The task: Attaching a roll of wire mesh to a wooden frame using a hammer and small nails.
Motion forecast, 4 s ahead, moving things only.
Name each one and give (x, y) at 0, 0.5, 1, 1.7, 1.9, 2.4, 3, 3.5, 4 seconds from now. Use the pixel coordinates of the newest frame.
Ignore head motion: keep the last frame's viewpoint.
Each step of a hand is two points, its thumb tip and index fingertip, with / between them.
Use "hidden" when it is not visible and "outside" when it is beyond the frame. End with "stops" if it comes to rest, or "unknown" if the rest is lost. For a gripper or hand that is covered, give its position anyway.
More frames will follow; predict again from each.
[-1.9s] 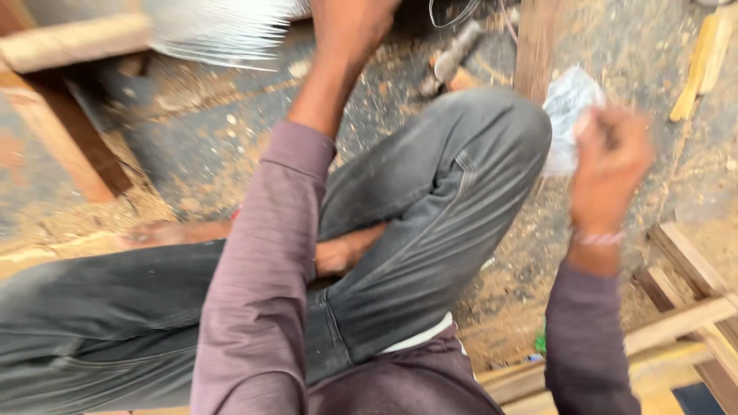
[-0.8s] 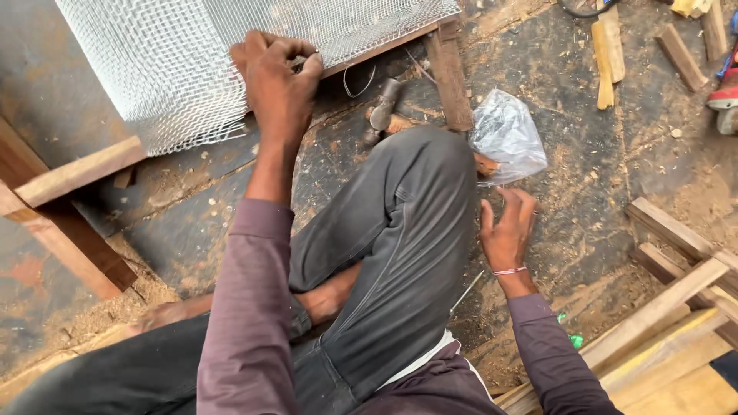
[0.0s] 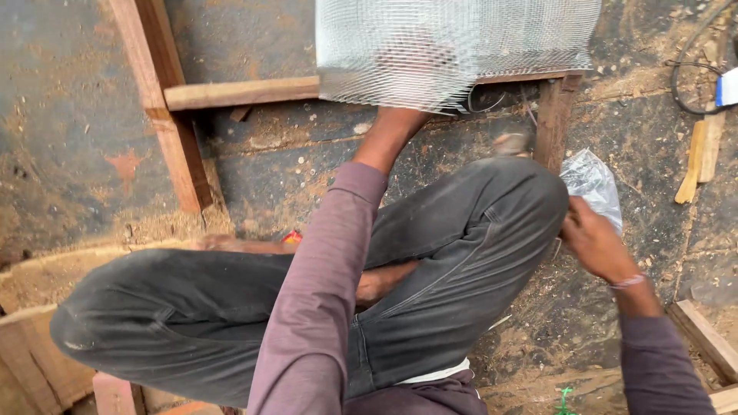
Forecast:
wooden-handled hammer: (514, 148) (569, 117) (466, 92) (626, 122) (727, 115) (527, 78) (464, 89) (458, 98) (463, 100)
fine silver wire mesh sheet: (455, 44) (441, 59) (439, 56) (448, 6) (436, 4) (439, 22) (439, 26) (434, 23) (415, 2)
left hand: (445, 77)/(439, 51) (443, 79)/(438, 54) (443, 72)/(436, 61) (437, 70)/(429, 47) (436, 67)/(432, 51) (436, 64)/(433, 48) (425, 62)/(428, 47) (423, 64)/(427, 42) (344, 100)/(341, 55)
right hand: (559, 215)/(559, 206) (586, 190)/(571, 165) (493, 149)/(487, 128) (618, 170)/(616, 143) (687, 188)/(682, 151) (516, 142)/(520, 115) (477, 140)/(480, 114) (467, 148)/(473, 134) (469, 153)/(468, 125)

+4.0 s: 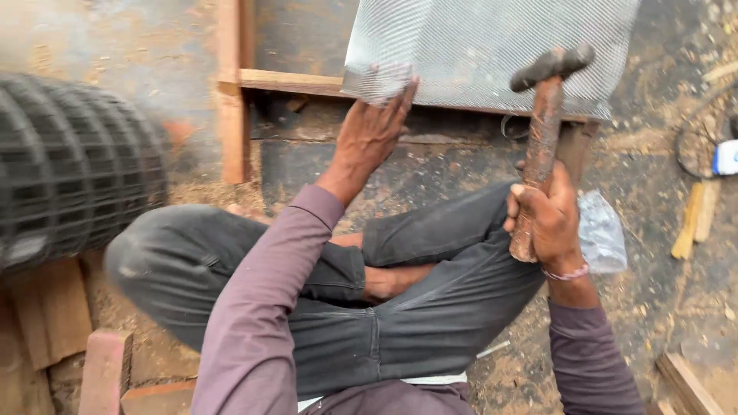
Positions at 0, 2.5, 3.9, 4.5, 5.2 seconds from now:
wooden-handled hammer: (543, 136) hidden (512, 159) (418, 208) (435, 226)
fine silver wire mesh sheet: (490, 52) hidden hidden (474, 94) (427, 53)

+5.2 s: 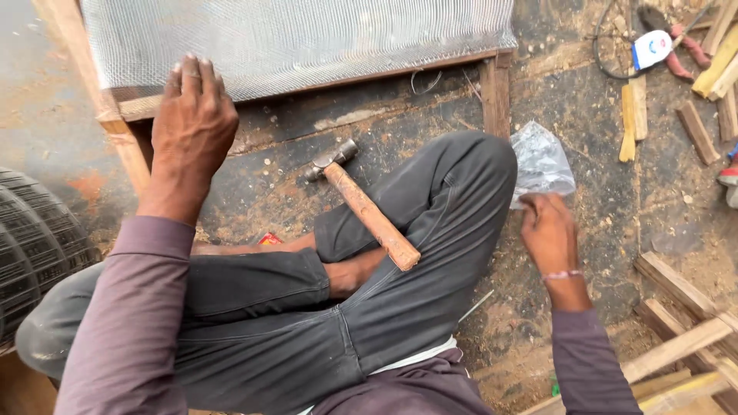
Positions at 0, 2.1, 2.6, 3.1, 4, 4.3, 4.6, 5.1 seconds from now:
fine silver wire mesh sheet: (300, 37) hidden hidden (400, 66) (316, 75) (312, 63) (316, 56) (303, 27)
right hand: (527, 204)/(524, 196) (406, 68)/(403, 74) unknown

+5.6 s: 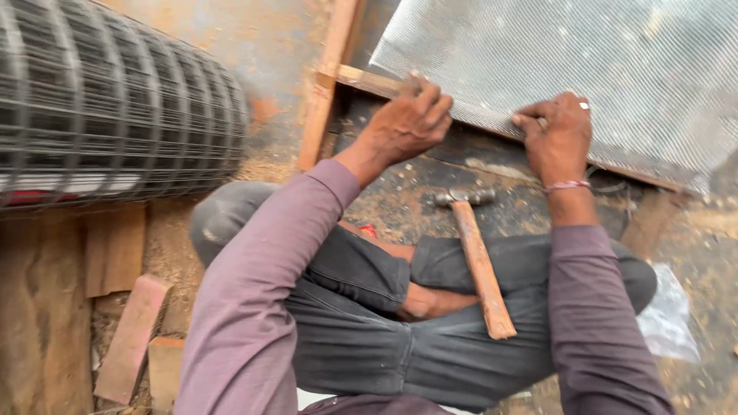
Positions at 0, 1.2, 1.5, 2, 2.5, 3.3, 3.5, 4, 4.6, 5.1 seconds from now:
fine silver wire mesh sheet: (559, 67) (573, 96) (569, 93) (547, 94) (563, 98) (567, 104) (576, 105) (571, 107) (571, 110) (551, 64)
small metal nail: hidden (535, 126) (533, 126) (530, 125) (527, 124) (498, 118) (497, 118) (493, 120) (490, 128) hidden
left hand: (445, 121)/(435, 112) (455, 114)/(442, 104) (452, 116)/(445, 105) (447, 104)/(431, 117) (450, 119)/(441, 107) (450, 116)/(438, 116) (470, 121)/(469, 112) (475, 124)/(476, 102) (486, 129)/(489, 117) (468, 79)/(448, 18)
right hand: (514, 121)/(522, 116) (516, 118)/(520, 119) (517, 119)/(521, 124) (529, 116)/(537, 117) (507, 119)/(509, 116) (501, 116)/(506, 121) (503, 117)/(506, 122) (500, 121)/(503, 123) (492, 138)/(504, 129) (493, 125)/(502, 120)

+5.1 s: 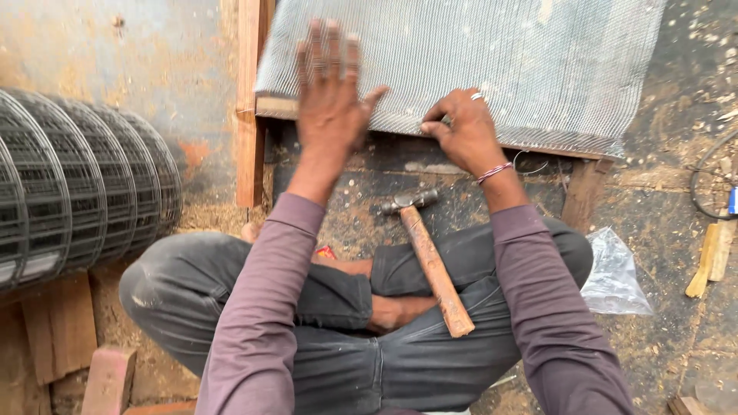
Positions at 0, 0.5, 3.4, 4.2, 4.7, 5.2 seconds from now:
fine silver wire mesh sheet: (461, 63) (458, 49) (498, 82) (489, 70) (473, 74) (473, 68)
left hand: (385, 89)/(351, 32) (288, 56)/(265, 19) unknown
right hand: (421, 130)/(429, 123) (420, 129)/(427, 125) (418, 126)/(426, 124) (419, 123)/(424, 121) (415, 127)/(418, 120) (399, 162)/(425, 151)

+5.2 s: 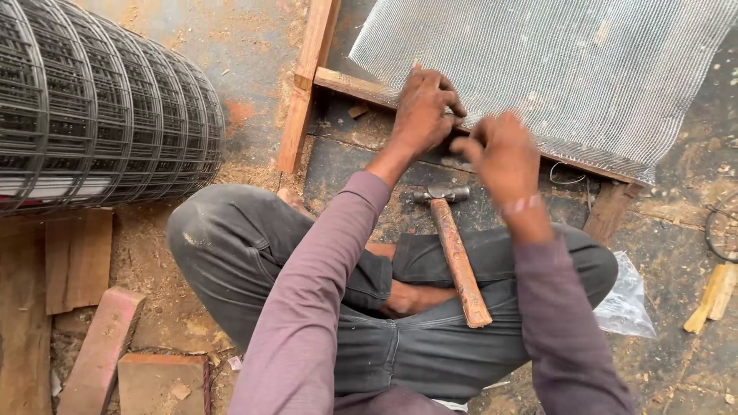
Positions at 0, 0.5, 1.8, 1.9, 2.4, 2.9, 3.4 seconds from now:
wooden-handled hammer: (454, 252) (463, 251) (470, 173) (469, 177) (485, 177) (482, 182) (477, 180)
fine silver wire mesh sheet: (536, 71) (531, 71) (535, 64) (530, 59) (540, 52) (579, 14) (577, 0)
left hand: (459, 117)/(458, 116) (464, 117)/(462, 114) (457, 111)/(453, 109) (454, 110)/(452, 107) (450, 108)/(452, 101) (411, 102)/(428, 86) (405, 110)/(409, 91)
right hand: (448, 150)/(475, 143) (450, 253)/(458, 211) (447, 207)/(473, 171) (444, 208)/(464, 173) (451, 210)/(469, 176) (455, 212)/(465, 187) (448, 202)/(462, 170)

